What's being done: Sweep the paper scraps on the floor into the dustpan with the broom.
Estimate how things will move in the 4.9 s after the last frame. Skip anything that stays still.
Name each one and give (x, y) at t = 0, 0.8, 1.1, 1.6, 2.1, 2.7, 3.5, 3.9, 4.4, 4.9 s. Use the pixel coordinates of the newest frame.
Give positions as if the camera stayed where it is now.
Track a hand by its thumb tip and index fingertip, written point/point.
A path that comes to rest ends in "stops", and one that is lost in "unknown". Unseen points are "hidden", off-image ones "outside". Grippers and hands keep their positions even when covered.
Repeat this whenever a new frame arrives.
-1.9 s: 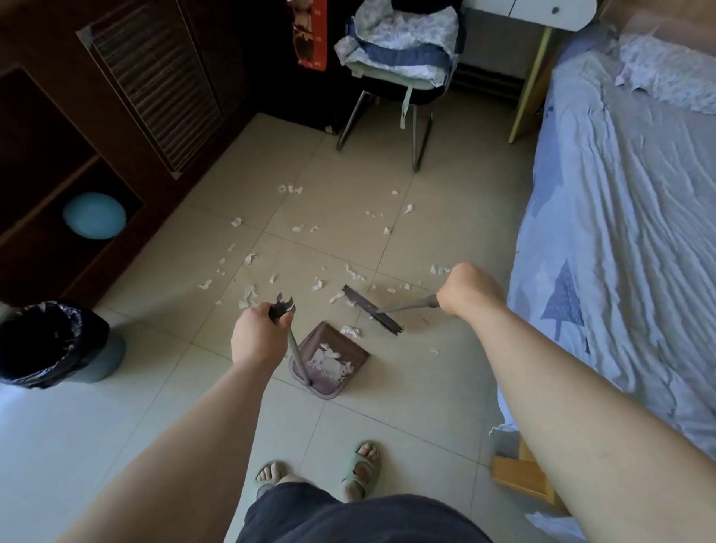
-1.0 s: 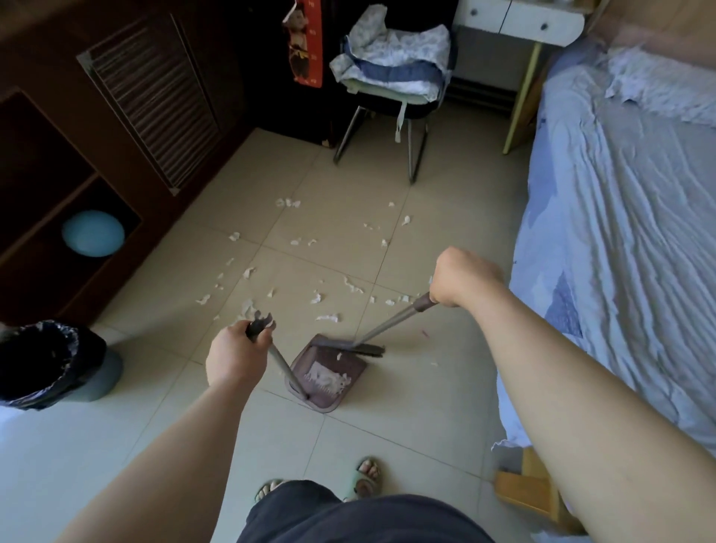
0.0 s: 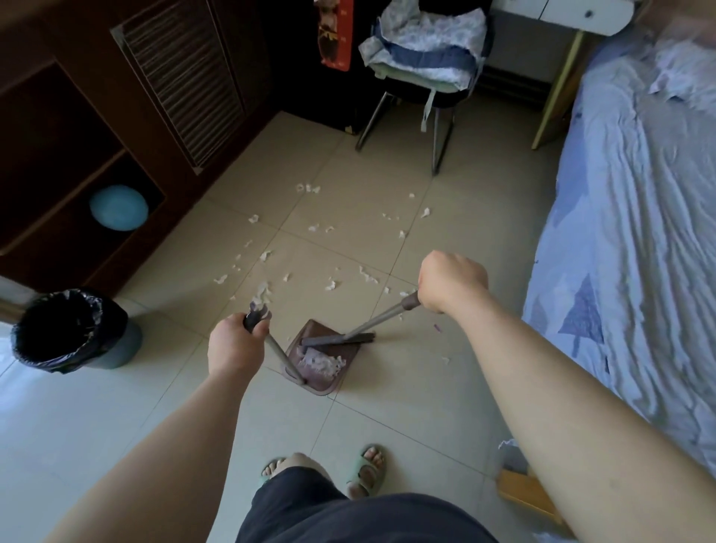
gray broom with dark head: (349, 335) (272, 353) (231, 393) (216, 475) (241, 467) (170, 541) outside (252, 487) (346, 431) (410, 355)
long-handled mauve dustpan: (320, 358) (222, 421) (157, 473) (110, 540) (132, 541) outside outside (167, 520) (252, 478) (357, 407)
pile of white paper scraps: (322, 363) (225, 426) (159, 478) outside outside outside outside (168, 529) (255, 486) (359, 414)
left hand: (261, 322)/(258, 334) (144, 382)/(141, 399) (90, 430)/(87, 446) (60, 475)/(50, 490) (80, 470)/(71, 483) (100, 471)/(93, 481) (104, 474)/(95, 484) (135, 452)/(130, 457) (210, 412)/(204, 423) (313, 346)/(311, 358)
right hand: (418, 299)/(428, 287) (335, 346)/(337, 338) (309, 395)/(308, 384) (319, 481)/(329, 461) (334, 499)/(341, 478) (303, 503)/(301, 508) (288, 513)/(287, 510) (351, 508)/(355, 495) (441, 472)/(432, 458) (503, 388)/(493, 384)

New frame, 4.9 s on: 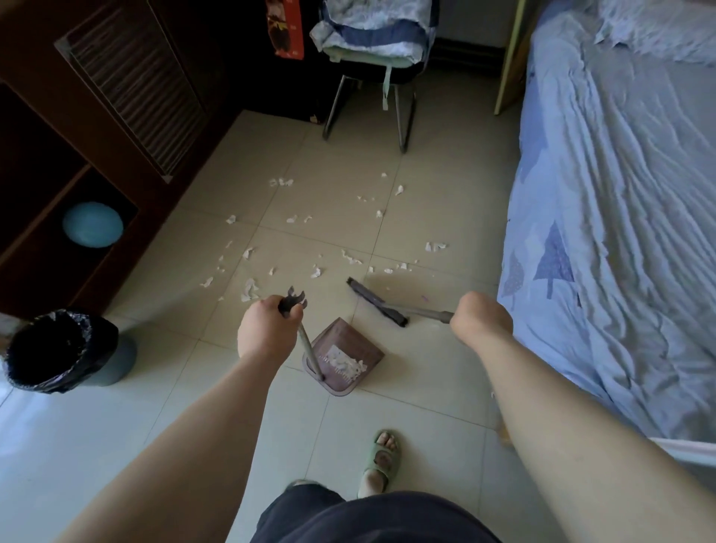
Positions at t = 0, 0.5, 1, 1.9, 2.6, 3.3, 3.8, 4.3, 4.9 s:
gray broom with dark head: (386, 306) (466, 280) (426, 276) (436, 220) (417, 189) (458, 173) (392, 182) (361, 216) (350, 236)
long-handled mauve dustpan: (342, 357) (385, 319) (359, 298) (340, 250) (385, 223) (402, 203) (375, 216) (321, 252) (301, 269)
pile of white paper scraps: (345, 363) (387, 325) (361, 304) (341, 255) (387, 227) (404, 207) (378, 220) (323, 256) (303, 274)
left hand: (293, 307)/(293, 320) (349, 267)/(344, 276) (326, 243)/(321, 248) (311, 201)/(306, 209) (352, 171)/(343, 184) (360, 171)/(355, 180) (320, 180)/(313, 193) (281, 207)/(275, 221) (265, 226)/(260, 236)
right hand: (473, 319)/(464, 318) (525, 310)/(525, 306) (451, 287)/(447, 285) (475, 234)/(470, 233) (483, 184)/(482, 181) (491, 182)/(483, 185) (431, 183)/(429, 186) (421, 203)/(419, 205) (410, 239)/(411, 238)

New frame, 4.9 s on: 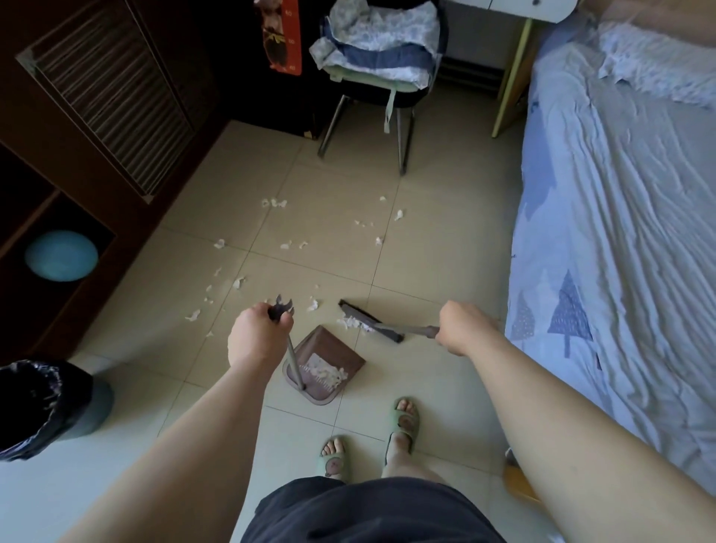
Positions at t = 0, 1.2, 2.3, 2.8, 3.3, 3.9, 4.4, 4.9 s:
gray broom with dark head: (379, 325) (337, 360) (305, 296) (296, 337) (356, 343) (317, 388) (338, 339) (319, 352)
long-handled mauve dustpan: (323, 365) (308, 385) (263, 347) (268, 367) (285, 400) (284, 405) (286, 394) (286, 382)
pile of white paper scraps: (326, 372) (311, 387) (264, 347) (271, 370) (288, 403) (287, 407) (287, 397) (290, 385)
left hand: (282, 315)/(275, 324) (261, 344)/(253, 356) (208, 315)/(203, 325) (210, 334)/(205, 345) (230, 350)/(219, 361) (238, 351)/(225, 364) (237, 351)/(228, 364) (245, 325)/(237, 339)
right hand: (447, 331)/(452, 335) (409, 326)/(422, 318) (362, 296)/(362, 295) (376, 292)/(388, 285) (425, 337)/(424, 341) (403, 359)/(405, 361) (409, 333)/(409, 339) (403, 323)/(410, 324)

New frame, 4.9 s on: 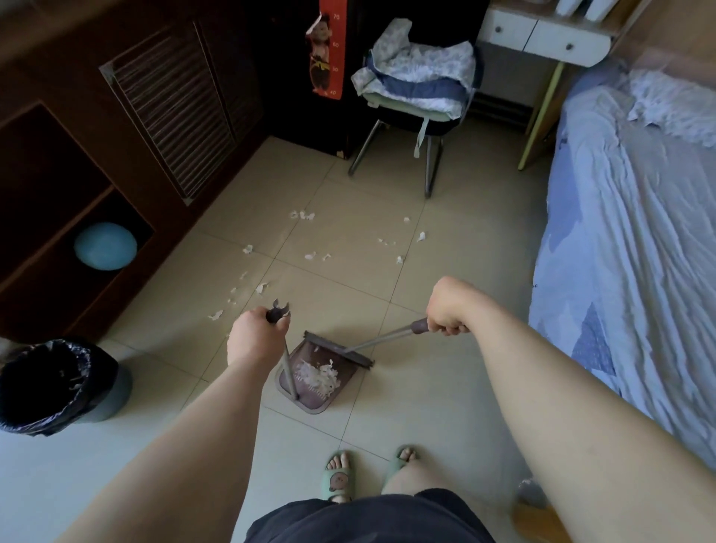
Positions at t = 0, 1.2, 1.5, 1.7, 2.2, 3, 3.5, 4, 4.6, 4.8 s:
gray broom with dark head: (350, 348) (487, 176) (491, 164) (479, 167) (449, 162) (438, 139) (451, 132) (424, 149) (428, 142) (423, 157)
long-handled mauve dustpan: (315, 375) (439, 213) (437, 199) (429, 190) (420, 185) (399, 172) (402, 162) (403, 167) (405, 174) (405, 176)
pile of white paper scraps: (319, 378) (441, 216) (439, 202) (431, 192) (421, 187) (401, 174) (404, 164) (405, 169) (406, 176) (406, 177)
left hand: (282, 316)/(274, 329) (407, 171)/(402, 186) (407, 162)/(402, 172) (405, 155)/(399, 166) (400, 151)/(393, 161) (377, 137)/(372, 147) (371, 131)/(368, 140) (373, 135)/(369, 144) (369, 154)/(367, 161) (369, 154)/(367, 162)
right hand: (432, 329)/(440, 329) (528, 185)/(540, 181) (528, 173)/(527, 174) (517, 176)/(514, 180) (489, 151)/(502, 140) (488, 130)/(491, 126) (484, 131)/(484, 134) (457, 131)/(465, 127) (462, 132)/(466, 128) (461, 141)/(462, 140)

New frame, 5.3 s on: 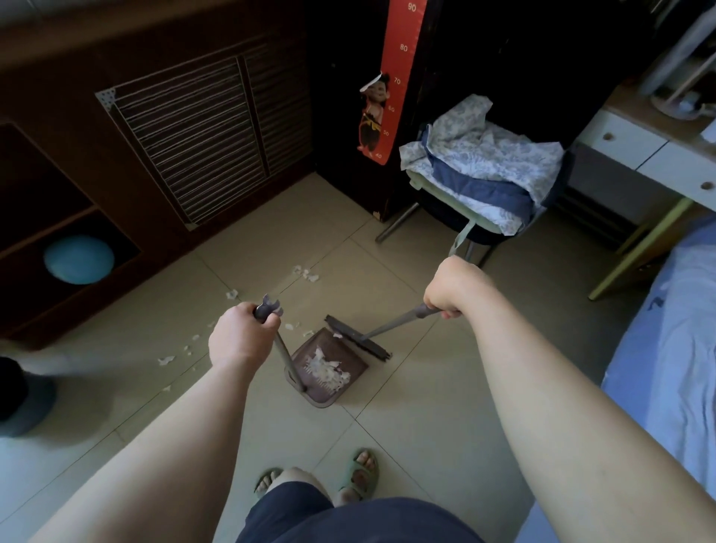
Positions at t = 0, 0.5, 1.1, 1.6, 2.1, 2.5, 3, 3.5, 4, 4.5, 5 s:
gray broom with dark head: (366, 336) (296, 317) (200, 362) (201, 332) (164, 358) (186, 322) (274, 271) (343, 232) (291, 219) (302, 185) (249, 219)
long-handled mauve dustpan: (326, 368) (234, 377) (181, 377) (167, 379) (164, 382) (159, 376) (201, 316) (256, 264) (266, 252) (239, 241) (221, 242)
pile of white paper scraps: (327, 372) (235, 381) (184, 381) (166, 383) (163, 387) (161, 381) (203, 320) (257, 267) (268, 254) (240, 244) (222, 245)
left hand: (274, 310)/(263, 326) (179, 328)/(176, 341) (143, 324)/(138, 337) (132, 335)/(121, 349) (133, 334)/(122, 348) (134, 306)/(129, 322) (173, 260)/(167, 276) (218, 221)/(212, 235) (220, 204)/(217, 219) (190, 202)/(188, 216) (184, 199)/(181, 213)
right hand: (428, 307)/(439, 307) (358, 310)/(368, 307) (267, 327)/(290, 314) (261, 312)/(271, 308) (226, 312)/(259, 289) (261, 299)/(274, 290) (338, 264)/(346, 260) (378, 234)/(380, 235) (352, 199)/(356, 197) (338, 185)/(335, 187) (302, 196)/(306, 195)

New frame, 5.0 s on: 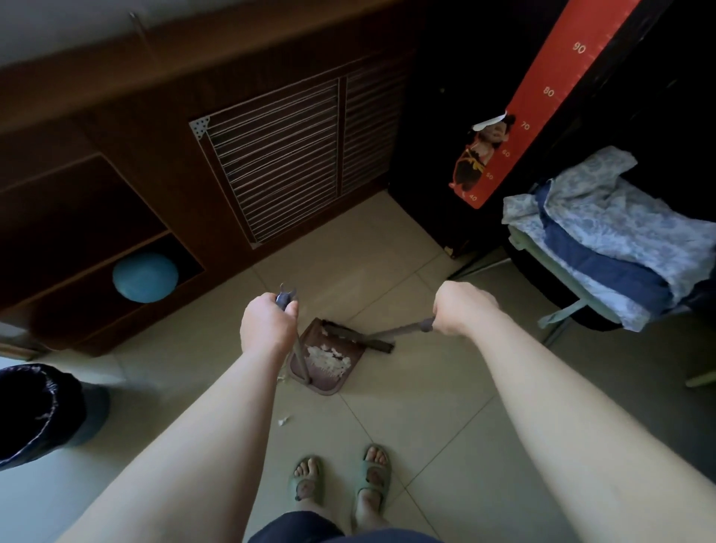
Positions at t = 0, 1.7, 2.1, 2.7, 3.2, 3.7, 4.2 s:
gray broom with dark head: (366, 337) (412, 236) (387, 230) (399, 187) (365, 200) (290, 242) (207, 304)
long-handled mauve dustpan: (327, 358) (348, 251) (339, 239) (324, 222) (315, 230) (246, 263) (126, 349)
pile of white paper scraps: (328, 362) (350, 252) (340, 240) (326, 222) (317, 231) (248, 266) (128, 351)
left hand: (290, 299)/(283, 314) (292, 199)/(287, 205) (297, 180)/(291, 190) (286, 173)/(281, 182) (274, 177)/(267, 185) (185, 200)/(182, 210) (59, 277)/(59, 286)
right hand: (437, 320)/(441, 318) (434, 274)/(427, 274) (413, 261)/(413, 257) (415, 226)/(412, 228) (390, 240)/(388, 239) (332, 272)/(330, 279) (262, 342)/(258, 347)

